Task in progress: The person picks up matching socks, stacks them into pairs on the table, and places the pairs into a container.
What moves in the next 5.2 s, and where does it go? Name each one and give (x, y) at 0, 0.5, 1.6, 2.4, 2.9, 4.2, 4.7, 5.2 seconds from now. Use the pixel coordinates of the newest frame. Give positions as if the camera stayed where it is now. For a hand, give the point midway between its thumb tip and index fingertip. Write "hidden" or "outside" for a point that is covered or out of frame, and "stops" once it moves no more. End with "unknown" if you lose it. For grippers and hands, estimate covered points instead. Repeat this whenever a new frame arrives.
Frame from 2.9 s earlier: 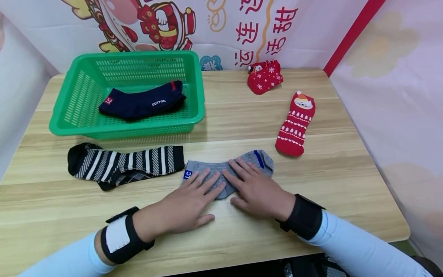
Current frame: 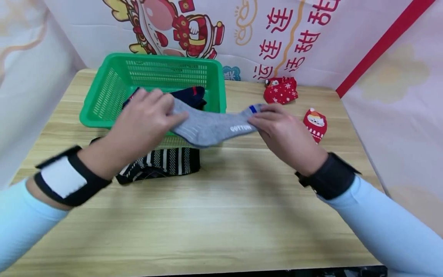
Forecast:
gray ankle sock pair: (211, 128) (166, 90) (159, 99) (162, 101) (167, 102) (180, 102) stops
black and white striped sock: (152, 161) (152, 161) (152, 161) (152, 161) (152, 161) (152, 161) (152, 161) (143, 161)
left hand: (179, 119) (134, 83) (127, 97) (133, 107) (142, 107) (180, 114) (202, 160) (198, 161)
right hand: (247, 127) (200, 89) (186, 100) (188, 107) unknown

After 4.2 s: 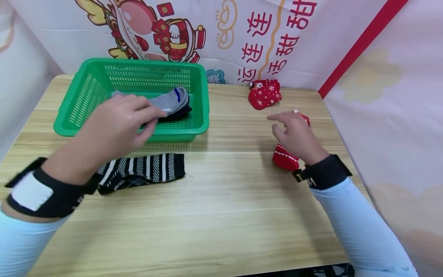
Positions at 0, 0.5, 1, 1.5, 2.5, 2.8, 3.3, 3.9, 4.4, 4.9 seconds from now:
black and white striped sock: (132, 168) (132, 168) (124, 169) (161, 135) (204, 159) (210, 163) (212, 170) (215, 186) (217, 194) (218, 194)
left hand: (159, 121) (185, 165) (182, 167) (163, 129) (184, 140) (187, 143) (186, 147) (172, 162) (179, 177) (176, 179)
right hand: (263, 122) (246, 137) (239, 143) (215, 158) (200, 172) (205, 174) (216, 184) (239, 189) (242, 182) (252, 179)

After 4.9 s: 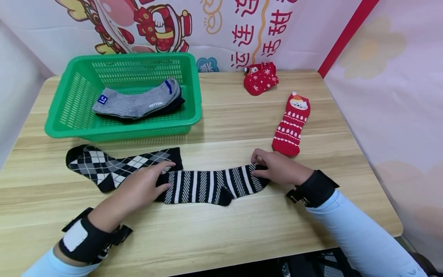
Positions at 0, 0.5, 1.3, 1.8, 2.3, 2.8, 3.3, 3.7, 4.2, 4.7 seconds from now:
black and gray argyle sock: (120, 168) (120, 168) (120, 168) (120, 168) (120, 168) (98, 168) (90, 174) (83, 175) (124, 161) (131, 157)
left hand: (170, 173) (170, 167) (194, 199) (191, 198) (166, 169) (156, 166) (142, 158) (134, 156) (130, 149) (128, 127)

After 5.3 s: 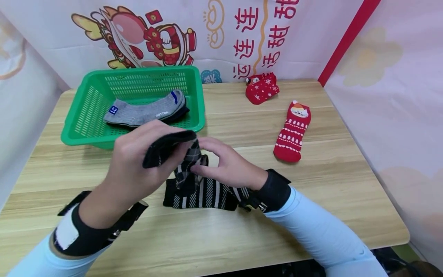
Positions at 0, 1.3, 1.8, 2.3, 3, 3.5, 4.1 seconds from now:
black and gray argyle sock: (187, 159) (211, 176) (217, 185) (217, 185) (217, 187) stops
left hand: (186, 140) (164, 163) (171, 178) (166, 187) (171, 186) (193, 182) (217, 211)
right hand: (186, 157) (240, 177) (249, 183) (247, 175) (251, 172) (236, 175) (225, 195)

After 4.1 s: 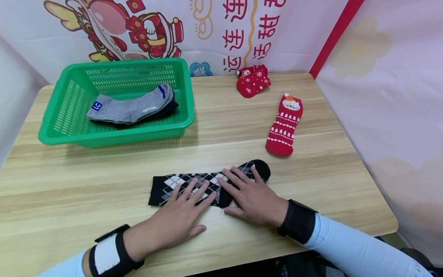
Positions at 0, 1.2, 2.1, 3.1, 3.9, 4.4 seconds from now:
black and white striped sock: hidden hidden hidden (197, 203) (147, 151) (109, 112)
black and gray argyle sock: (211, 185) (211, 185) (211, 185) (201, 188) (158, 152) (110, 96)
left hand: (209, 210) (210, 194) (208, 185) (167, 180) (117, 146) (68, 90)
right hand: (217, 193) (230, 186) (227, 181) (234, 178) (218, 144) (168, 87)

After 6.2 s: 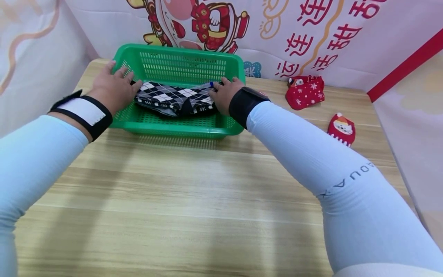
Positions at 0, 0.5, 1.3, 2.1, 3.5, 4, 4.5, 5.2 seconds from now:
black and white striped sock: (170, 106) (175, 108) (188, 116) stops
black and gray argyle sock: (176, 96) (179, 98) (208, 109) stops
red sock with white tree bands and cat face: (341, 132) (341, 132) (341, 132) (351, 149) (325, 200) (320, 200) (279, 195) (271, 191)
left hand: (129, 89) (135, 91) (180, 97) (257, 165) (280, 176) (276, 186) (254, 185) (232, 178)
right hand: (211, 97) (210, 96) (314, 119) (313, 167) (285, 169) (304, 157) (299, 173) (296, 183)

